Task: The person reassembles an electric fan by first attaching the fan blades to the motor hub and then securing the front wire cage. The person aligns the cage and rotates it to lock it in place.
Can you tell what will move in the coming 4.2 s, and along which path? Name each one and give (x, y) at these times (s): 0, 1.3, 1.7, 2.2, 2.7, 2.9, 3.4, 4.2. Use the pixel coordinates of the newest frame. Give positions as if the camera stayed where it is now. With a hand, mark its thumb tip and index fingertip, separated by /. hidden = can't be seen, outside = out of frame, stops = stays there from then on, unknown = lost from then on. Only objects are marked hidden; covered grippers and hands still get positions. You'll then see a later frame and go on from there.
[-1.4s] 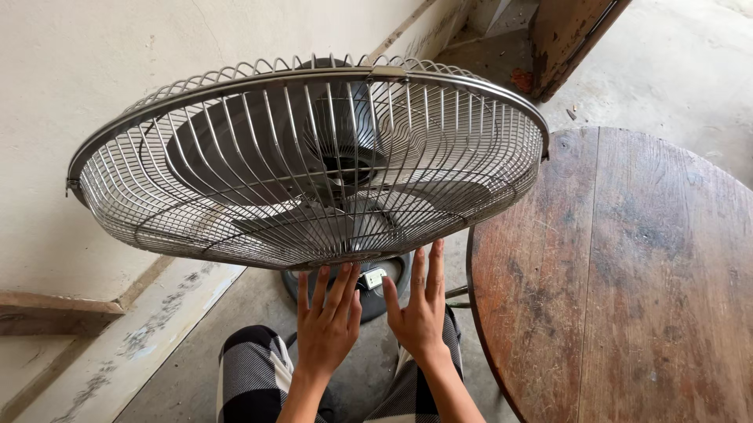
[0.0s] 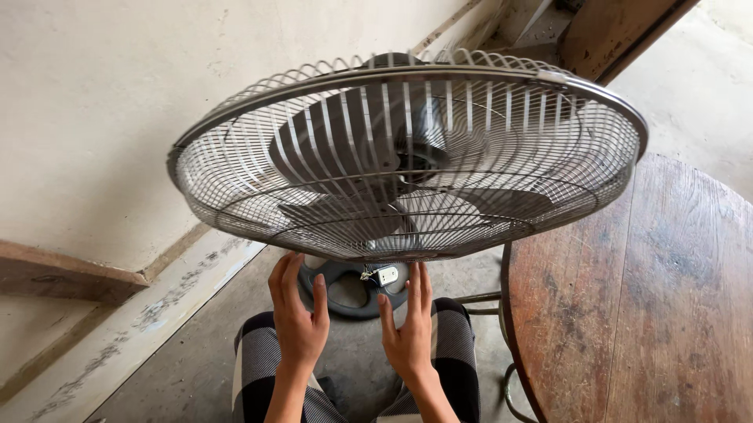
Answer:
front wire fan cage: (406, 176) (414, 173) (397, 174) (398, 177) (392, 188) (389, 188) (401, 183) (424, 178)
left hand: (321, 279)/(298, 255) (242, 263)/(234, 250) (296, 249)/(258, 219) (310, 190)/(240, 96) (255, 206)/(190, 135) (228, 216)/(185, 150) (235, 236)/(180, 184) (310, 254)/(280, 224)
right hand: (384, 296)/(417, 265) (324, 292)/(337, 257) (357, 277)/(376, 243) (362, 205)/(382, 145) (317, 158)/(353, 65) (322, 178)/(355, 90) (345, 224)/(355, 180) (368, 261)/(378, 238)

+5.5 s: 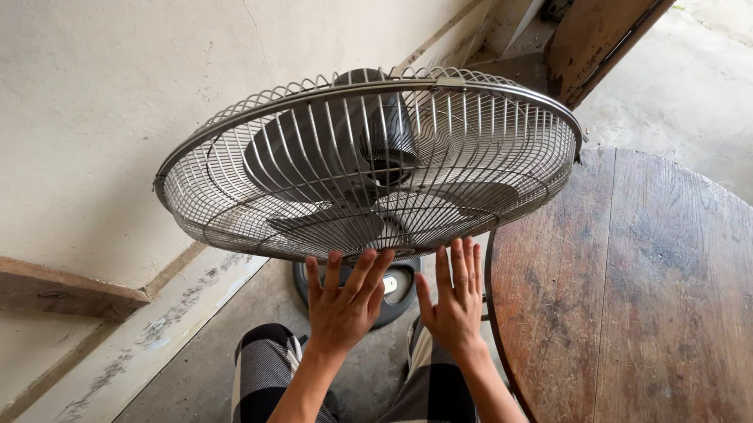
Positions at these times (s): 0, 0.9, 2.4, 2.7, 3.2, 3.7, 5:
front wire fan cage: (371, 179) (353, 182) (400, 174) (401, 174) (398, 183) (398, 193) (408, 206)
left hand: (385, 276)/(391, 253) (376, 288)/(376, 265) (237, 267)/(228, 244) (220, 255)/(222, 241) (214, 250)/(221, 238) (219, 246)/(232, 235) (229, 263)/(230, 242)
right hand: (419, 275)/(444, 246) (416, 290)/(442, 259) (316, 310)/(344, 268) (286, 319)/(291, 282) (269, 301)/(258, 275) (268, 295)/(262, 267) (294, 305)/(282, 283)

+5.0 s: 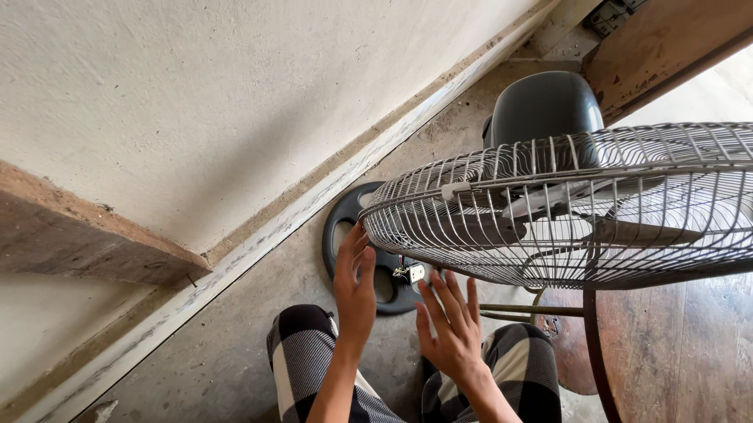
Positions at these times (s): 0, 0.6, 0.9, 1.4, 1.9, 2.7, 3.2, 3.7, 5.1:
front wire fan cage: (588, 233) (606, 202) (606, 202) (592, 195) (637, 206) (679, 220) (654, 214) (609, 207) (642, 211)
left hand: (370, 251)/(363, 224) (482, 285)/(478, 257) (507, 265)/(524, 242) (515, 282)/(544, 260) (655, 230)/(725, 185) (749, 198)/outside (602, 208)/(667, 153) (520, 239)/(550, 209) (593, 231)/(663, 199)
right hand: (422, 306)/(422, 284) (531, 295)/(582, 278) (541, 278)/(608, 262) (550, 278)/(607, 261) (635, 243)/(731, 215) outside outside (641, 269)/(726, 253) (627, 236)/(701, 208)

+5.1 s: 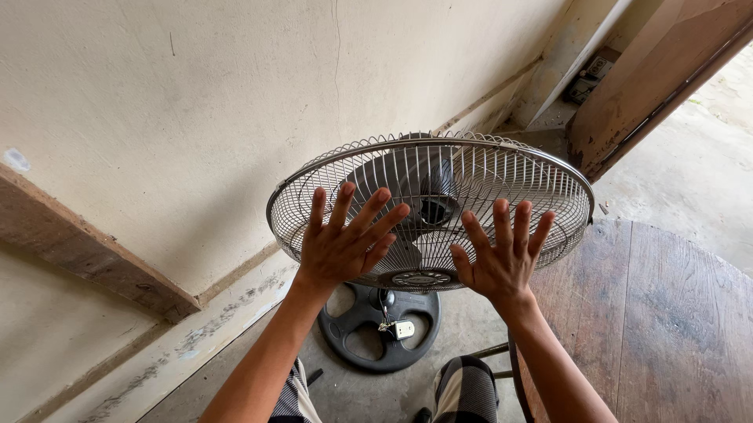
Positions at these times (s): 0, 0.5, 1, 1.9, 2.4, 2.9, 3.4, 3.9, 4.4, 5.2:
left hand: (392, 236)/(406, 207) (377, 242)/(395, 222) (421, 221)/(445, 187) (373, 247)/(390, 226) (383, 243)/(380, 225) (481, 170)/(446, 139) (464, 181)/(430, 145) (461, 182)/(430, 145) (460, 175)/(427, 143) (454, 186)/(423, 145)
right hand: (453, 242)/(468, 212) (472, 244)/(474, 222) (447, 220)/(459, 177) (460, 253)/(467, 229) (479, 273)/(497, 248) (531, 162)/(532, 139) (540, 194)/(541, 160) (545, 226)/(568, 179) (519, 232)/(563, 182) (481, 219)/(503, 171)

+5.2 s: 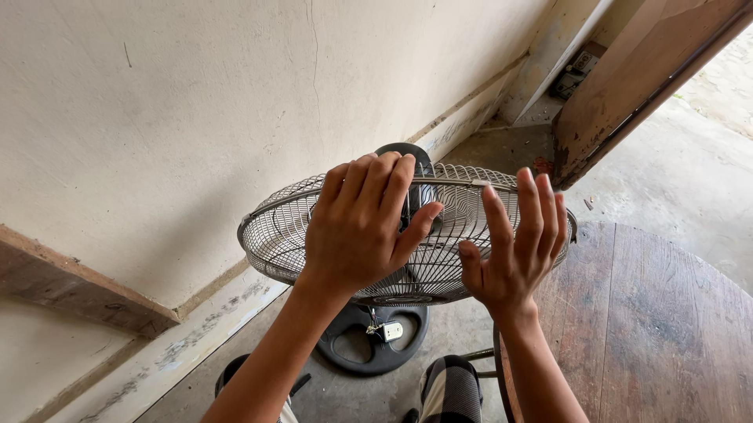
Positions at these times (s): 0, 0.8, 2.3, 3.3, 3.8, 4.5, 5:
front wire fan cage: (406, 247) (417, 244) (401, 257) (395, 249) (403, 245) (418, 240) (424, 233)
left hand: (437, 207)/(405, 160) (426, 240)/(421, 190) (346, 284)/(323, 246) (282, 252)/(265, 206) (280, 262)/(245, 216) (295, 269)/(255, 235) (321, 284)/(271, 263)
right hand: (468, 239)/(491, 188) (476, 262)/(502, 237) (425, 292)/(443, 264) (370, 247)/(380, 202) (373, 267)/(393, 238) (374, 280)/(401, 252) (379, 306)/(399, 280)

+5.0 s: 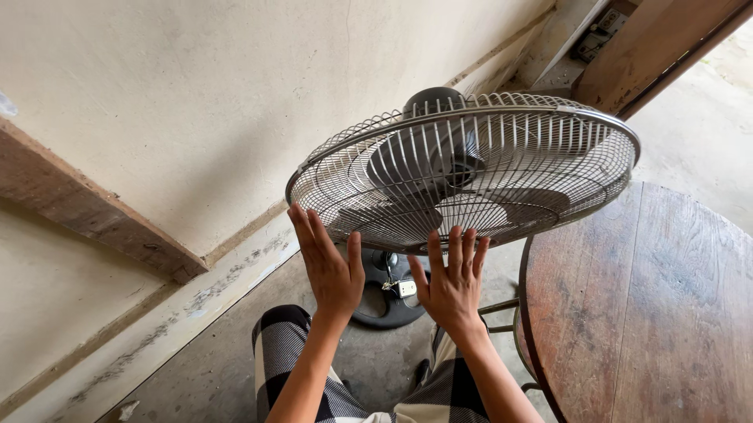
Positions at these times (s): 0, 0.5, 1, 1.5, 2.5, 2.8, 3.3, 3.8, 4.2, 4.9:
front wire fan cage: (461, 186) (470, 192) (488, 192) (486, 187) (483, 187) (476, 186) (468, 188) (458, 191) (491, 191) (463, 188)
left hand: (356, 236)/(310, 213) (478, 242)/(478, 200) (552, 156)/(532, 101) (534, 169)/(516, 112) (576, 180)/(579, 125) (589, 178)/(577, 127) (581, 180)/(570, 130) (568, 195)/(566, 141) (551, 199)/(550, 145) (500, 226)/(511, 189)
right hand: (409, 260)/(434, 232) (499, 249)/(535, 216) (576, 170)/(598, 119) (574, 187)/(598, 136) (542, 220)/(595, 187) (540, 227)/(584, 200) (535, 245)/(577, 224) (529, 262)/(562, 243) (618, 230)/(627, 198) (578, 239)/(620, 213)

